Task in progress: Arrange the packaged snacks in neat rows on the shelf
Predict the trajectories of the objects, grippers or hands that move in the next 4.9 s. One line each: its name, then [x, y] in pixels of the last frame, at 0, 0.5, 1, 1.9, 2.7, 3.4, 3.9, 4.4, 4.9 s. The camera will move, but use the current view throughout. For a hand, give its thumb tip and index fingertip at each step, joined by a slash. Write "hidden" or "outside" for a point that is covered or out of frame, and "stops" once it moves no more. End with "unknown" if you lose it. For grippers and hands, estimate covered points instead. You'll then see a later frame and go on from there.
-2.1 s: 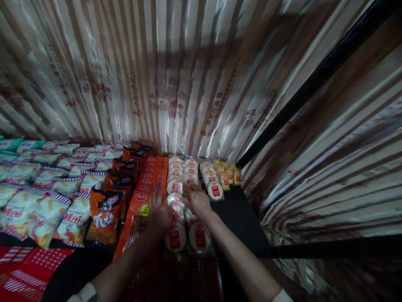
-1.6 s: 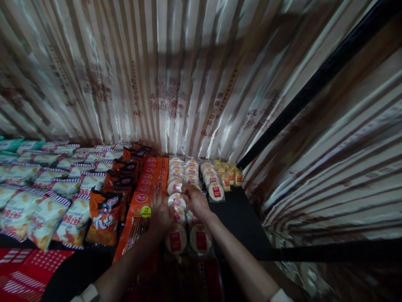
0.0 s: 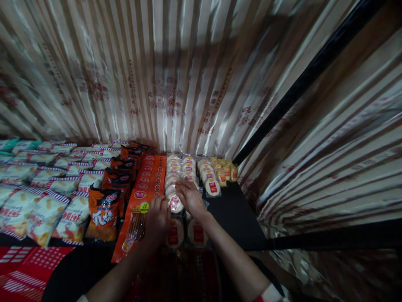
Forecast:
round white rice cracker packet with red label: [174, 234] [173, 229] [173, 229] [174, 215] [173, 213] [172, 211] [172, 212] [173, 206] [173, 205]
round white rice cracker packet with red label: [197, 233] [197, 233] [197, 233] [197, 233] [198, 232] [199, 224] [198, 214] [197, 210] [194, 208]
left hand: [168, 207]/[170, 202] [169, 240]/[171, 226] [162, 247]/[171, 230] [171, 225]/[175, 214] [181, 235]/[183, 222] [189, 236]/[190, 224] [182, 237]/[189, 227] [181, 225]/[182, 210] [180, 226]/[183, 212]
right hand: [178, 192]/[175, 189] [183, 238]/[177, 231] [182, 257]/[178, 240] [181, 242]/[173, 235] [199, 237]/[208, 222] [202, 228]/[208, 213] [202, 218]/[208, 205] [201, 213]/[207, 201] [196, 212]/[203, 199]

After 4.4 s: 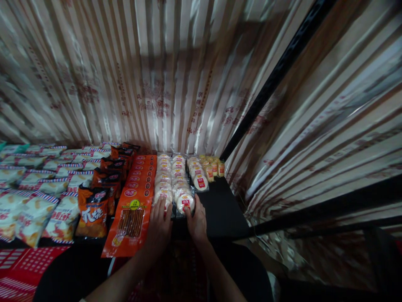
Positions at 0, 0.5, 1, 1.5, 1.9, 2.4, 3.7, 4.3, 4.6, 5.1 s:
left hand: [169, 218]/[171, 204] [169, 219]/[172, 206] [170, 217]/[168, 200] [170, 210]/[166, 193] [175, 209]/[177, 194] [180, 208]/[181, 194] [184, 206]/[182, 193] [181, 207]/[182, 192] stops
right hand: [188, 206]/[195, 196] [183, 205]/[191, 194] [184, 203]/[193, 192] [185, 200]/[193, 190] [186, 198]/[191, 189] [205, 187]/[209, 181] [195, 177]/[197, 170] [193, 172]/[195, 165] [193, 167]/[196, 161] [192, 167]/[195, 160]

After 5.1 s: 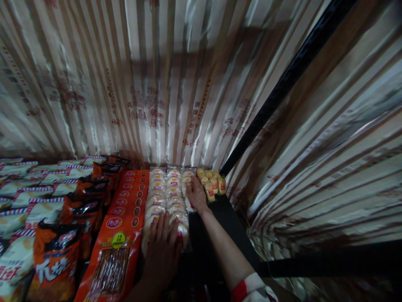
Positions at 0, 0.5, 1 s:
right hand: [189, 184]/[192, 176] [193, 193]/[197, 183] [194, 203]/[195, 192]

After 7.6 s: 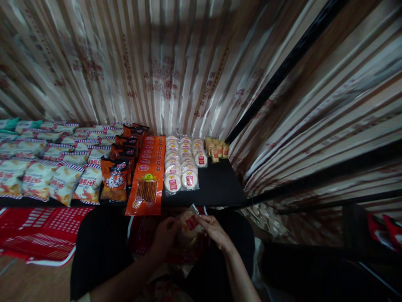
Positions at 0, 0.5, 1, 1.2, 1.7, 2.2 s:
round white rice cracker packet with red label: [190, 223] [189, 212] [187, 205] [187, 205] [196, 204] [206, 193]
right hand: [195, 215]/[194, 227] [196, 210]/[191, 212] [192, 209]/[188, 211] [192, 209]/[196, 204] [199, 206]/[197, 200] [210, 194]/[209, 192]

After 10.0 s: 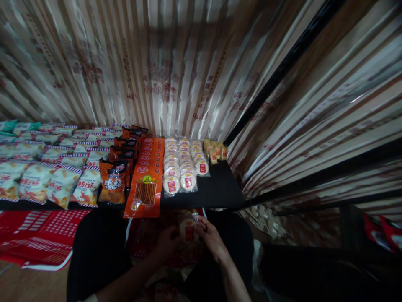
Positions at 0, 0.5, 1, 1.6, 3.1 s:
round white rice cracker packet with red label: [189, 231] [201, 214] [208, 204] [209, 194] [206, 176]
left hand: [181, 238]/[181, 236] [193, 221]/[192, 221] [198, 211]/[201, 210] [202, 204]/[205, 199] [208, 196]/[213, 189]
right hand: [194, 225]/[192, 219] [207, 209]/[207, 208] [213, 201]/[213, 196] [215, 193]/[215, 189] [211, 174]/[211, 171]

